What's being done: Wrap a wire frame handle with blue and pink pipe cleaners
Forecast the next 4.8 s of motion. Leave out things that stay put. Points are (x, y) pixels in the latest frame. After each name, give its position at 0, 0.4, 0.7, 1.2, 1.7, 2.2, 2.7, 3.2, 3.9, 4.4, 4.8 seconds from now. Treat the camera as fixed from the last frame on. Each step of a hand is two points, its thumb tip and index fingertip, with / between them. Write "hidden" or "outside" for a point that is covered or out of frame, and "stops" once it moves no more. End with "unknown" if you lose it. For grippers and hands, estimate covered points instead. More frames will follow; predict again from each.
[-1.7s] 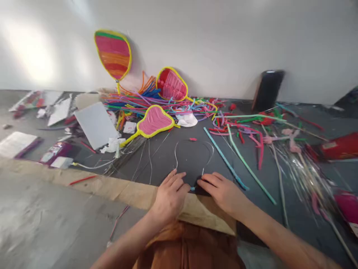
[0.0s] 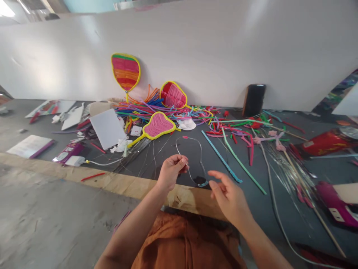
wire loop frame with blue and pink wraps: (191, 161) (191, 161) (191, 159) (192, 159) (194, 163) (195, 162) (195, 162) (204, 157) (201, 156) (203, 161) (203, 163)
left hand: (188, 158)/(186, 161) (188, 160)/(187, 162) (187, 160)/(187, 163) (187, 161)/(187, 164) (179, 158)/(180, 157) (188, 186)/(189, 175) (188, 182)/(191, 185) (182, 174)/(175, 161) (201, 183)/(198, 174) (209, 193)/(205, 181) (211, 195)/(211, 181)
right hand: (210, 181)/(209, 173) (193, 182)/(189, 184) (192, 181)/(191, 191) (192, 182)/(192, 193) (213, 185)/(207, 180) (212, 178)/(205, 172) (213, 166)/(211, 163) (213, 155)/(212, 162) (226, 158)/(221, 157) (225, 168)/(214, 167) (225, 168)/(217, 170)

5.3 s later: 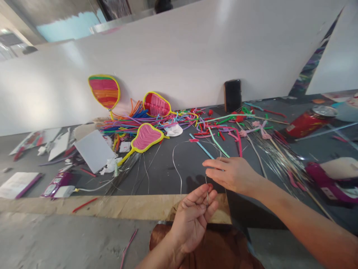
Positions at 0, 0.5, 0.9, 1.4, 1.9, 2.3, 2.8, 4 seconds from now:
wire loop frame with blue and pink wraps: (195, 170) (188, 168) (192, 173) (193, 173) (194, 172) (191, 172) (193, 185) (186, 243)
left hand: (206, 206)/(205, 187) (202, 201)/(201, 183) (202, 205)/(202, 188) (201, 203)/(199, 194) (204, 202)/(201, 196) (204, 201)/(201, 196) (168, 170)/(175, 165) (195, 195)/(197, 200)
right hand: (212, 172)/(210, 176) (211, 169)/(206, 165) (205, 171)/(203, 178) (208, 170)/(202, 174) (207, 168)/(206, 177) (204, 170)/(203, 176) (204, 183)/(207, 189) (203, 207)/(198, 209)

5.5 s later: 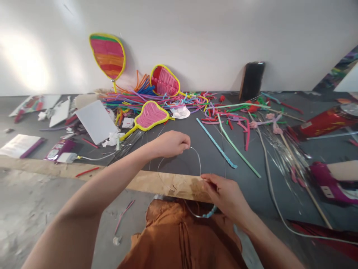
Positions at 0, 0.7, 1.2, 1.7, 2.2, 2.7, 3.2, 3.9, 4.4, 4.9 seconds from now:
wire loop frame with blue and pink wraps: (183, 177) (190, 172) (190, 171) (190, 171) (191, 171) (192, 172) (192, 173) (196, 167) (202, 151) (202, 150)
left hand: (185, 146)/(186, 151) (200, 155)/(199, 158) (198, 154)/(198, 160) (199, 154)/(199, 161) (199, 154)/(199, 161) (186, 151)/(194, 148) (179, 153)/(192, 145) (197, 139)/(200, 141) (188, 147)/(192, 145) (191, 149)/(189, 152)
right hand: (203, 181)/(199, 180) (206, 164)/(204, 165) (206, 164)/(203, 166) (205, 164)/(204, 165) (206, 163)/(204, 163) (214, 166)/(212, 168) (215, 168)/(208, 165) (210, 157)/(206, 156) (220, 148)/(218, 149) (216, 152)/(211, 152)

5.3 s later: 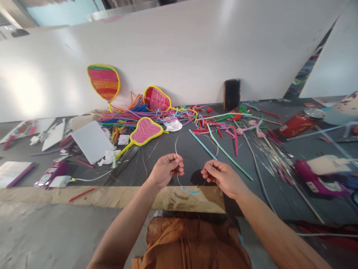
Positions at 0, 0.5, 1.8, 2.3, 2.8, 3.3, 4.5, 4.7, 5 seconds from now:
wire loop frame with blue and pink wraps: (195, 161) (183, 157) (182, 161) (183, 157) (181, 156) (180, 149) (177, 143) (173, 135) (171, 135)
blue pipe-cleaner-wrapped handle stick: (207, 150) (207, 150) (187, 162) (192, 168) (189, 167) (188, 161) (184, 153) (180, 145) (177, 144)
left hand: (183, 160)/(181, 161) (175, 157)/(176, 155) (176, 142)/(177, 143) (178, 137)/(175, 138) (176, 138)/(174, 138) (173, 132)/(172, 133) (170, 125)/(167, 126) (163, 111)/(161, 116) (159, 109)/(158, 116)
right hand: (204, 165)/(205, 171) (215, 161)/(214, 158) (199, 180)/(193, 173) (198, 180)/(193, 173) (196, 181)/(192, 173) (196, 172)/(196, 166) (189, 169)/(189, 170) (186, 162)/(185, 161) (183, 163)/(184, 163)

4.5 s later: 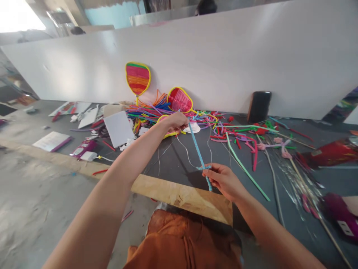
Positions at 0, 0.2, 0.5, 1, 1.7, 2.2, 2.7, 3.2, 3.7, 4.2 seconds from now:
wire loop frame with blue and pink wraps: (195, 143) (194, 134) (192, 134) (193, 136) (196, 134) (216, 124) (215, 125) (215, 125) (211, 126) (210, 127)
blue pipe-cleaner-wrapped handle stick: (200, 155) (198, 145) (195, 144) (197, 146) (198, 144) (214, 135) (212, 136) (212, 136) (209, 136) (208, 137)
left hand: (191, 125)/(188, 126) (187, 111)/(185, 114) (184, 108)/(184, 114) (190, 113)/(187, 116) (191, 108)/(188, 111) (206, 153)/(205, 149) (208, 155)/(210, 149) (211, 161)/(209, 146) (207, 154)/(208, 147) (209, 160)/(209, 149)
right hand: (203, 170)/(202, 171) (201, 162)/(200, 162) (198, 163)/(199, 163) (199, 163)/(199, 164) (200, 162)/(199, 162) (212, 151)/(211, 151) (208, 151)/(208, 149) stops

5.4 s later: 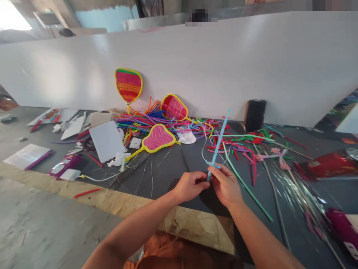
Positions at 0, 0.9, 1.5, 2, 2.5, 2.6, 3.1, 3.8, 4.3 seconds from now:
wire loop frame with blue and pink wraps: (217, 141) (182, 154) (182, 154) (191, 174) (194, 176) (195, 177) (194, 178) stops
blue pipe-cleaner-wrapped handle stick: (219, 145) (187, 167) (187, 165) (196, 189) (200, 187) (200, 188) (199, 185) (199, 190) (199, 190)
left hand: (209, 184)/(209, 184) (171, 130)/(172, 131) (174, 131)/(172, 135) (183, 153)/(182, 157) (188, 157)/(185, 159) stops
right hand: (211, 167)/(211, 166) (193, 188)/(193, 187) (193, 186)/(192, 185) (210, 202)/(207, 196) (215, 233)/(212, 220) (212, 232)/(210, 218) (220, 223)/(215, 215) (215, 227)/(208, 223) (216, 204)/(210, 200)

